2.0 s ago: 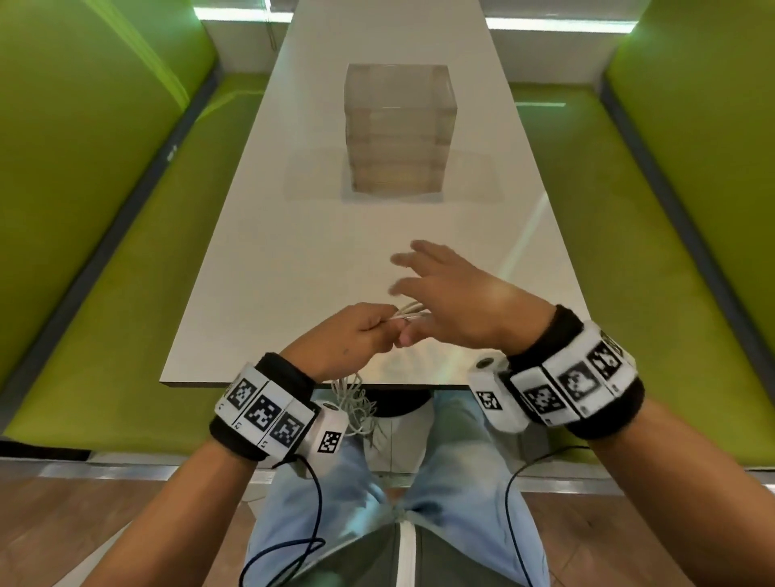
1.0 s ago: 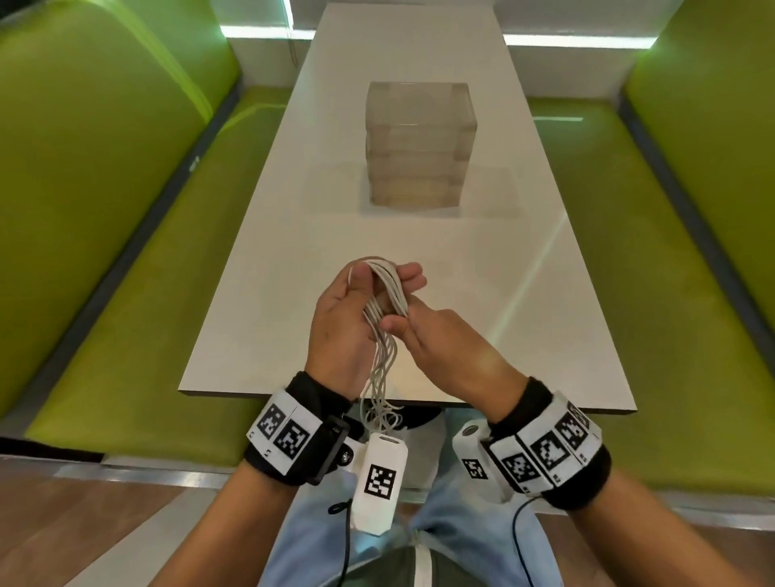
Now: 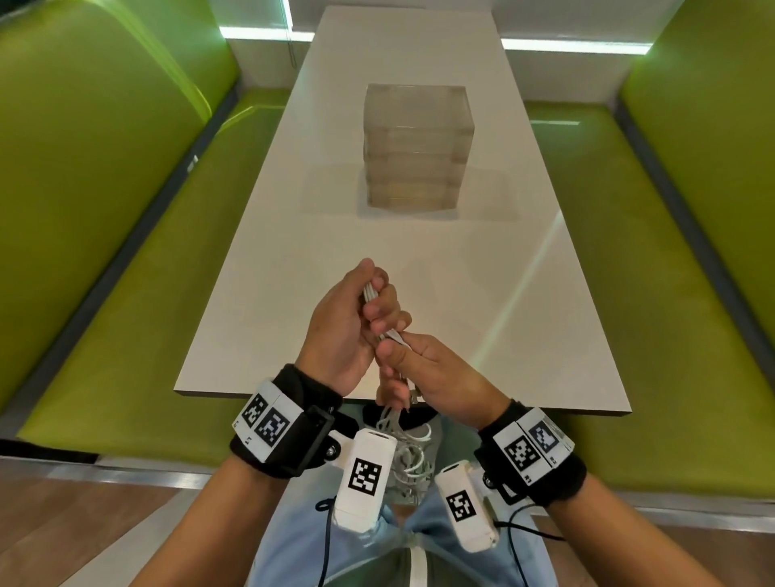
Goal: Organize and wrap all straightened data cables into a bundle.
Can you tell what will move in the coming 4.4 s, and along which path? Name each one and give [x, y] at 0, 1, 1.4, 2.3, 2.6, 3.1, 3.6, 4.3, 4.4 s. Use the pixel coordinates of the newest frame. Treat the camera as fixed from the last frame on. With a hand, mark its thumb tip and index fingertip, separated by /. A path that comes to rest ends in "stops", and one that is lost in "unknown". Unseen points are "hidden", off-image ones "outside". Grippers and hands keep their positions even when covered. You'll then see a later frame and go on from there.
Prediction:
bundle of white data cables: [387, 333] [469, 262] [412, 341] [409, 382] [410, 385] [434, 375] [433, 378] [452, 259] [446, 250]
left hand: [372, 259]/[379, 290] [425, 327]/[413, 374] [369, 264]/[432, 368] [442, 377]/[429, 411] [443, 376]/[429, 411] [454, 383]/[436, 414] [440, 364]/[429, 401] [416, 310]/[422, 351] [403, 286]/[411, 321]
right hand: [378, 342]/[389, 375] [457, 263]/[432, 281] [440, 354]/[446, 366] [424, 396]/[428, 389] [423, 381]/[430, 382] [437, 391]/[457, 395] [430, 395]/[451, 402] [469, 276]/[491, 296] [458, 269]/[477, 293]

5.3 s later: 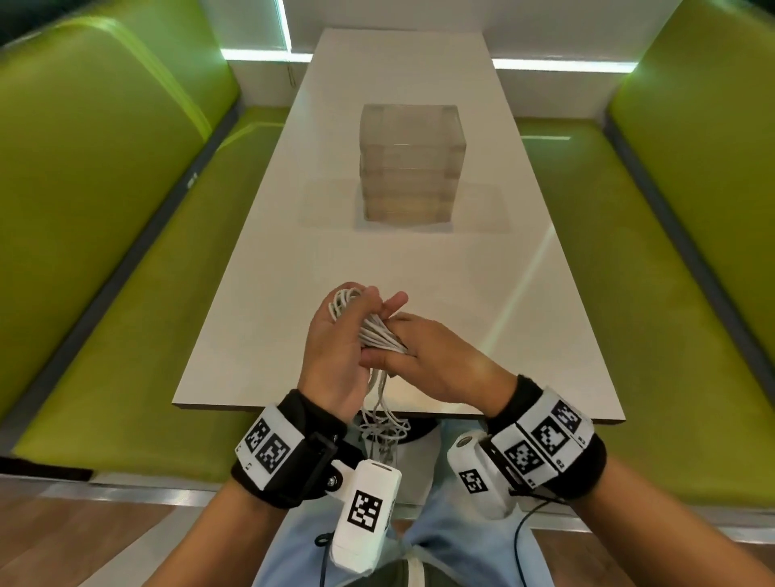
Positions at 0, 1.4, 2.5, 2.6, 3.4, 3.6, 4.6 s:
bundle of white data cables: [374, 330] [459, 247] [428, 348] [424, 370] [428, 386] [428, 384] [450, 277]
left hand: [378, 289]/[372, 295] [432, 339]/[445, 338] [389, 319]/[431, 374] [357, 292]/[432, 378] [442, 400]/[426, 419] [449, 397]/[431, 414] [401, 306]/[413, 338]
right hand: [358, 352]/[371, 360] [431, 256]/[431, 279] [447, 378]/[463, 375] [448, 393]/[449, 389] [445, 420]/[450, 416] [431, 411]/[449, 413] [451, 302]/[475, 309]

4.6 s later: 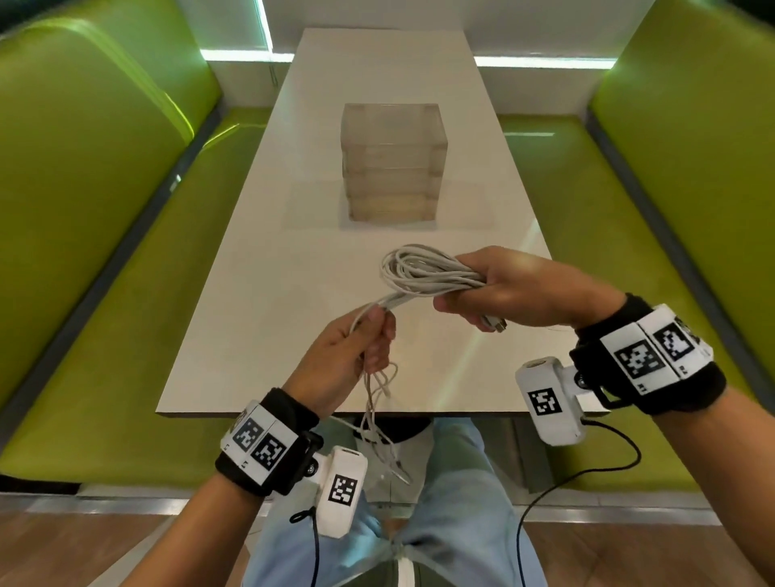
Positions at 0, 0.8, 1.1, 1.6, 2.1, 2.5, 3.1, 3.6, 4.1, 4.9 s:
bundle of white data cables: [431, 276] [405, 295] [390, 319] [387, 327] [384, 340] [384, 346] [436, 267] [512, 211] [505, 212] [447, 277]
left hand: [383, 306]/[396, 338] [360, 281]/[391, 280] [360, 296]/[353, 270] [334, 265]/[373, 287] [391, 302]/[383, 301] [383, 286]/[378, 306] [426, 380]/[412, 332] [356, 326]/[373, 338] [406, 335]/[394, 295] [409, 312]/[413, 345]
right hand: [433, 300]/[457, 307] [394, 318]/[412, 329] [369, 366]/[395, 351] [371, 365]/[379, 363] [366, 370]/[377, 380] [362, 370]/[385, 396] [409, 278]/[409, 301] [477, 213]/[477, 231] [471, 211]/[471, 227] [440, 313]/[452, 316]

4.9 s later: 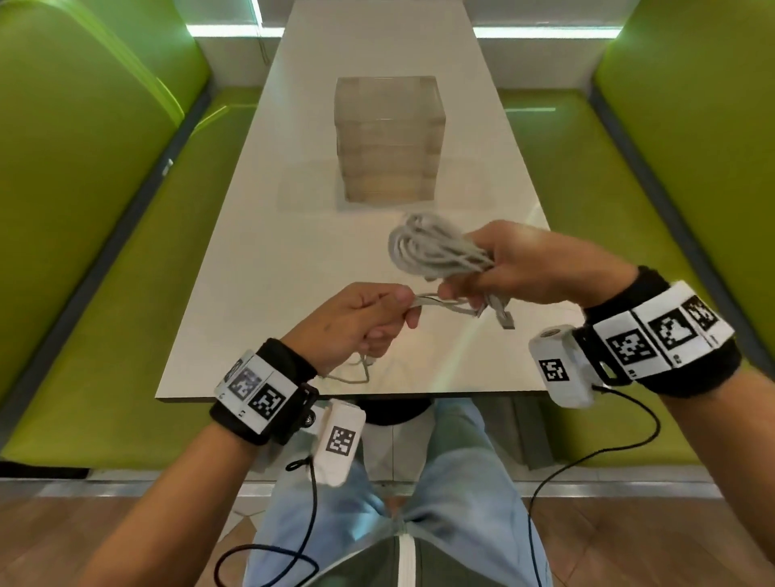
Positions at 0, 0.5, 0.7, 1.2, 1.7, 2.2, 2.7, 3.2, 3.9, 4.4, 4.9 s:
bundle of white data cables: [446, 255] [425, 299] [410, 338] [420, 346] [418, 342] [434, 243] [378, 277] [374, 284] [382, 294] [420, 239] [407, 301]
left hand: [407, 293]/[411, 326] [376, 280]/[421, 313] [424, 298]/[444, 348] [424, 378]/[405, 389] [428, 348]/[434, 364] [363, 276]/[407, 324] [340, 242]/[341, 218] [374, 256]/[365, 226] [380, 247]/[379, 248] [406, 317]/[404, 326] [406, 325]/[384, 293]
right hand: [438, 293]/[451, 296] [431, 315]/[448, 309] [417, 324]/[421, 321] [425, 387]/[438, 371] [415, 371]/[425, 365] [422, 275]/[445, 285] [353, 316]/[381, 306] [352, 313]/[368, 320] [363, 319]/[383, 329] [400, 265]/[410, 284] [396, 332]/[383, 326]

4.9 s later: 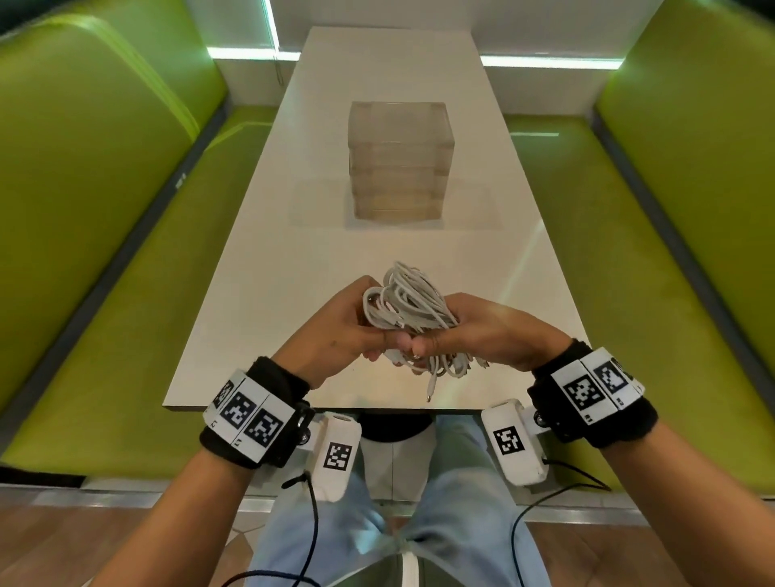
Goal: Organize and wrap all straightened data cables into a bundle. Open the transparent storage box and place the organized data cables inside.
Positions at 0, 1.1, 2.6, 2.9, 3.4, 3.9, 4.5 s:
bundle of white data cables: [415, 317] [373, 313] [334, 268] [332, 267] [330, 270] [330, 270] [345, 276]
transparent storage box with drawers: [400, 161] [400, 161] [395, 225] [401, 231] stops
clear drawer with yellow handle: hidden hidden [396, 299] [396, 299] [394, 323] [394, 337] [404, 350]
left hand: [414, 340]/[393, 309] [398, 277]/[396, 290] [372, 253]/[367, 230] [366, 255]/[368, 239] [365, 260]/[366, 237] [366, 258]/[367, 236] [363, 230]/[368, 236]
right hand: [405, 347]/[392, 340] [350, 338]/[349, 336] [442, 254]/[426, 242] [429, 269]/[417, 258] [400, 356]/[393, 344] [399, 362]/[389, 355] [320, 319]/[329, 232]

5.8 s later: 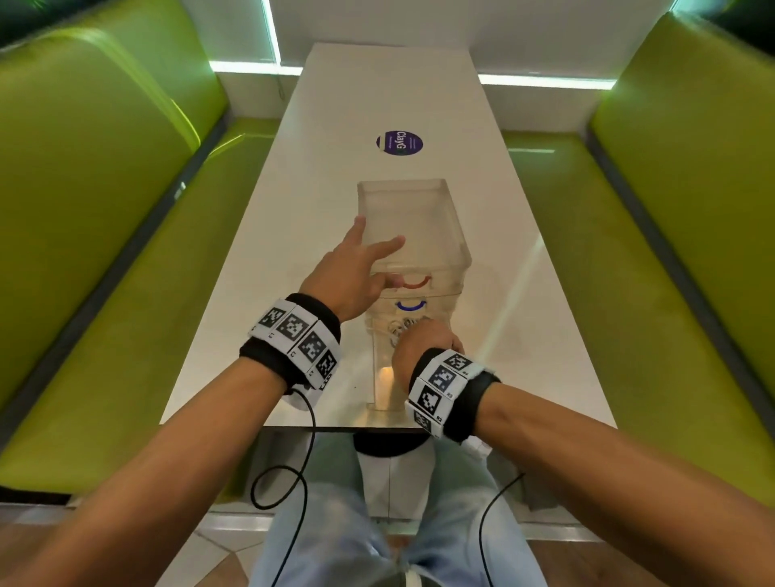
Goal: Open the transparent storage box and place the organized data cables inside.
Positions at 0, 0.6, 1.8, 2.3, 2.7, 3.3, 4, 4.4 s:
bundle of white data cables: [404, 332] [405, 337] [412, 341] [406, 352] [404, 348] [399, 340] [399, 331] [402, 327]
clear drawer with yellow handle: [406, 369] [406, 369] [406, 369] [406, 369] [406, 369] [411, 349] [409, 338] [407, 336]
left hand: [400, 276]/[399, 235] [403, 277]/[400, 235] [407, 344]/[408, 336] [401, 352]/[400, 349] [387, 300]/[380, 294] [366, 275]/[409, 244] stops
right hand: [420, 360]/[424, 351] [397, 346]/[402, 335] [398, 361]/[428, 324] [408, 375]/[418, 347] [391, 372]/[396, 339] [389, 388]/[396, 316] [413, 351]/[394, 325] [427, 362]/[407, 356]

